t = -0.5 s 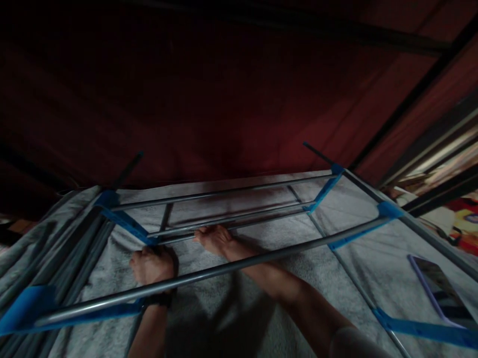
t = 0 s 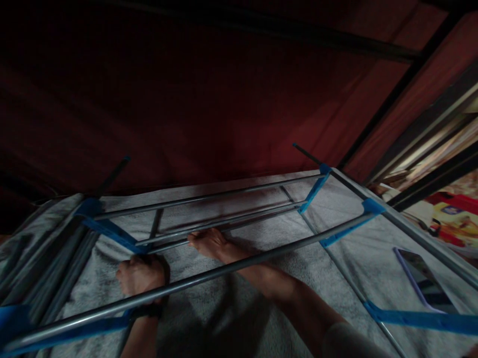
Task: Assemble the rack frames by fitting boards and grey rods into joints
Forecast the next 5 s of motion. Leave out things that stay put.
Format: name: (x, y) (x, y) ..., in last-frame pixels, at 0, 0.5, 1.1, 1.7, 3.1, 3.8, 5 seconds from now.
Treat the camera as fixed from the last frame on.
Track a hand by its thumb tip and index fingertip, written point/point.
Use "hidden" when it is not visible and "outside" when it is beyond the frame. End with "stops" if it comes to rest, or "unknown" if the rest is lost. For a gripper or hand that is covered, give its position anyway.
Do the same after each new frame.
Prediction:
grey tube rack frame with blue brackets: hidden (248, 260) (249, 253) (238, 259) (249, 250) (258, 249) (264, 251)
thin grey rod: (235, 227) (231, 231) (250, 252) stops
thin grey rod: (234, 217) (234, 217) (234, 217) (237, 218) (234, 221) (232, 223) (232, 227)
right hand: (190, 248)/(191, 246) (187, 251)/(186, 249) (196, 249)/(193, 245) (138, 250)/(143, 246) (185, 256)/(179, 248) (310, 188)/(301, 195) (312, 193)/(298, 201)

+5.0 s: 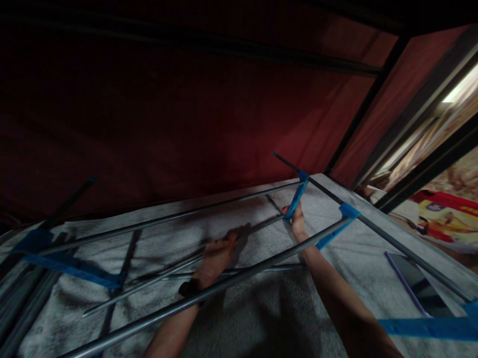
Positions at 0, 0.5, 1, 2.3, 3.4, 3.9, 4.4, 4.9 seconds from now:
grey tube rack frame with blue brackets: (255, 268) (257, 271) (260, 272) (261, 275) (229, 286) (229, 286) (230, 290) (229, 300)
thin grey rod: (220, 244) (222, 249) (223, 250) (220, 246) (220, 249) (217, 253) (220, 247) (221, 248)
left hand: (234, 243)/(236, 239) (240, 246)/(243, 244) (238, 246)/(242, 244) (236, 244)/(238, 241) (239, 246)/(244, 237) (176, 301)/(180, 286) (115, 299)/(121, 293) (111, 305)/(111, 299)
right hand: (300, 202)/(287, 210) (291, 213)/(289, 216) (285, 212)/(287, 218) (281, 212)/(284, 218) (238, 244)/(234, 229) (158, 277)/(149, 283) (130, 288)/(125, 294) (128, 289)/(119, 294)

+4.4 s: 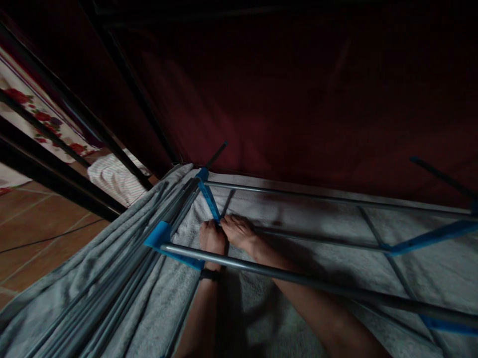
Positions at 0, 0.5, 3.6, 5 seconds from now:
grey tube rack frame with blue brackets: (295, 277) (293, 285) (303, 262) (317, 253)
thin grey rod: (317, 278) (317, 278) (317, 278) (322, 289)
left hand: (216, 228)/(219, 226) (214, 230)/(214, 226) (223, 218)/(224, 216) (213, 220)/(208, 207)
right hand: (227, 226)/(222, 228) (225, 226)/(219, 226) (281, 232)/(277, 228) (291, 279)/(279, 266)

